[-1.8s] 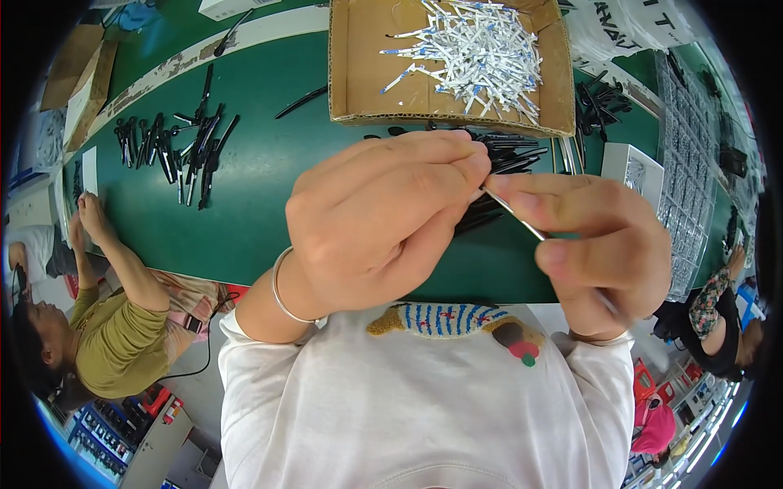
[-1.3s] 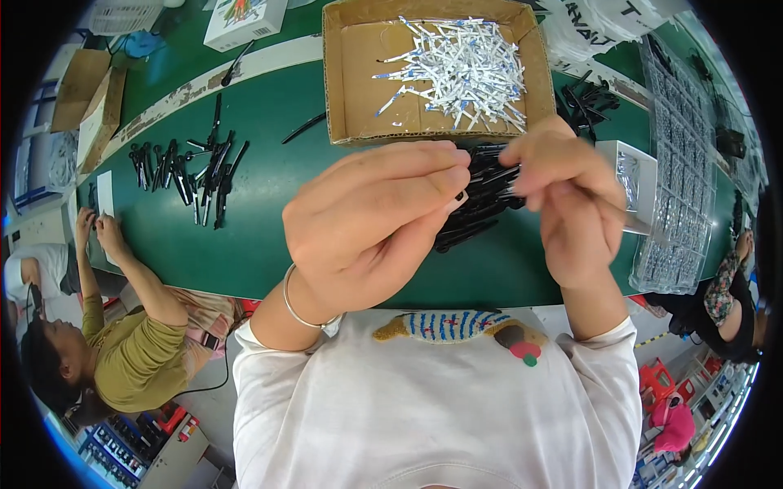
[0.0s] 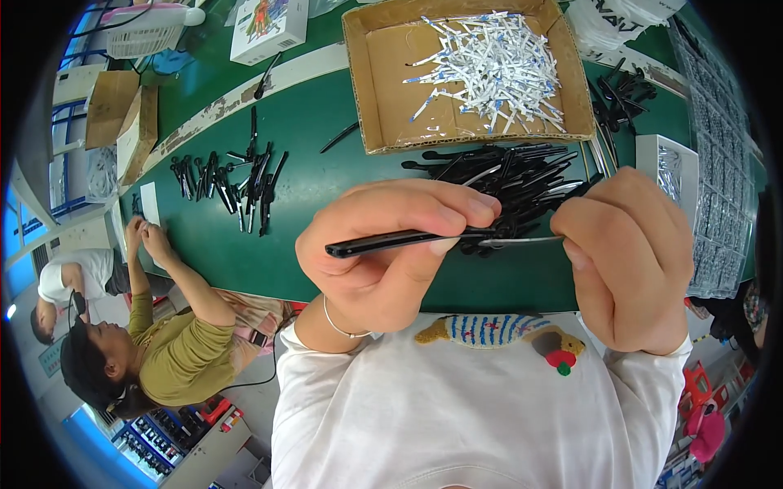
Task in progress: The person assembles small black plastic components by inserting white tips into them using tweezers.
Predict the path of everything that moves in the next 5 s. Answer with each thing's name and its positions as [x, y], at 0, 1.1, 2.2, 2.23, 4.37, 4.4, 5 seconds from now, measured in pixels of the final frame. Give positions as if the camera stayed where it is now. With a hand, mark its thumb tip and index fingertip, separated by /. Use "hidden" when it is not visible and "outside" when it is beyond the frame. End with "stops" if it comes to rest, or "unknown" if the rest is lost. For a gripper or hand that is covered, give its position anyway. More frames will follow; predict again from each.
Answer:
metal tweezers: [560, 238] [551, 238] [555, 248] [555, 247] [541, 228] [540, 226] [529, 203]
black plastic arm piece: [410, 238] [431, 263] [451, 276] [454, 278] [487, 239] [488, 238] [481, 224]
left hand: [444, 237]/[452, 219] [456, 247]/[468, 228] [466, 251]/[475, 236] [463, 246]/[477, 237] [470, 278]/[473, 244] stops
right hand: [567, 246]/[571, 223] [555, 256]/[581, 217] [562, 265]/[582, 229] [563, 267]/[582, 232] [495, 268]/[483, 211] [495, 266]/[484, 208] [481, 244]/[478, 211]

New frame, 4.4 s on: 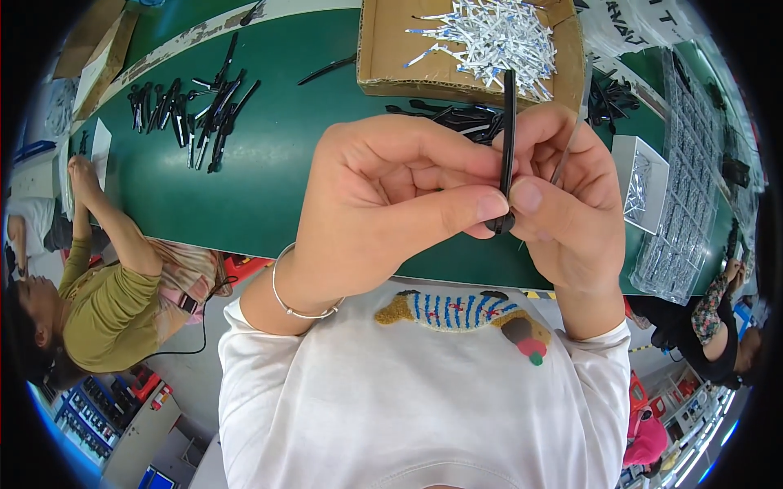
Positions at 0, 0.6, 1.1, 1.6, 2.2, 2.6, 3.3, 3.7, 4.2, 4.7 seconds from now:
metal tweezers: [566, 152] [550, 134] [569, 156] [567, 171] [545, 160] [543, 174] [639, 185] [656, 189] [638, 152] [550, 187]
black plastic arm piece: [508, 159] [496, 149] hidden hidden hidden hidden hidden hidden hidden hidden
black plastic arm piece: [220, 144] [220, 144] [220, 144] [240, 122] [489, 132] [484, 128] [487, 151] [502, 205] [503, 101] [494, 86]
thin silver-white insert strip: hidden hidden hidden hidden hidden hidden hidden [650, 180] [598, 142] [496, 131]
left hand: [481, 203]/[490, 166] [472, 206]/[484, 175] [218, 176]/[206, 170] [222, 153]/[227, 146] [472, 120]/[473, 126] [466, 118]/[467, 125] [458, 133]/[474, 135] [476, 186]/[488, 184] [461, 99]/[483, 95] [453, 91]/[475, 77]
right hand: [518, 186]/[503, 132] [499, 165]/[493, 137] [542, 157]/[549, 148] [560, 150]/[562, 143] [528, 137]/[518, 114] [550, 153]/[540, 135] [635, 184]/[644, 177] [647, 183]/[650, 183] [588, 147]/[589, 133] [509, 144]/[508, 128]

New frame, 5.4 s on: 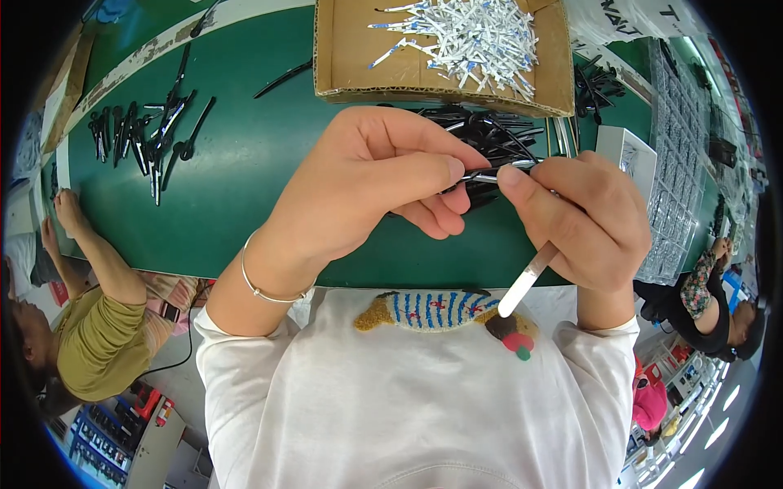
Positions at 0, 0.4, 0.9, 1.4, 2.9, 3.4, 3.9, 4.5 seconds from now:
metal tweezers: [546, 254] [535, 249] [539, 238] [523, 244] [567, 219] [561, 220] [556, 217] [515, 239]
black plastic arm piece: [487, 175] [487, 178] [493, 163] [484, 148] [490, 161] [489, 160] [486, 162] [472, 167]
left hand: [451, 161]/[475, 160] [465, 180]/[479, 171] [459, 158]/[474, 152] [454, 156]/[467, 140] [461, 154]/[473, 150] unknown
right hand: [518, 190]/[517, 177] [526, 215]/[516, 177] [527, 186]/[522, 163] [503, 197]/[503, 178] [521, 177]/[525, 152] [520, 177]/[524, 151] [521, 177]/[521, 153] [501, 205]/[502, 171]

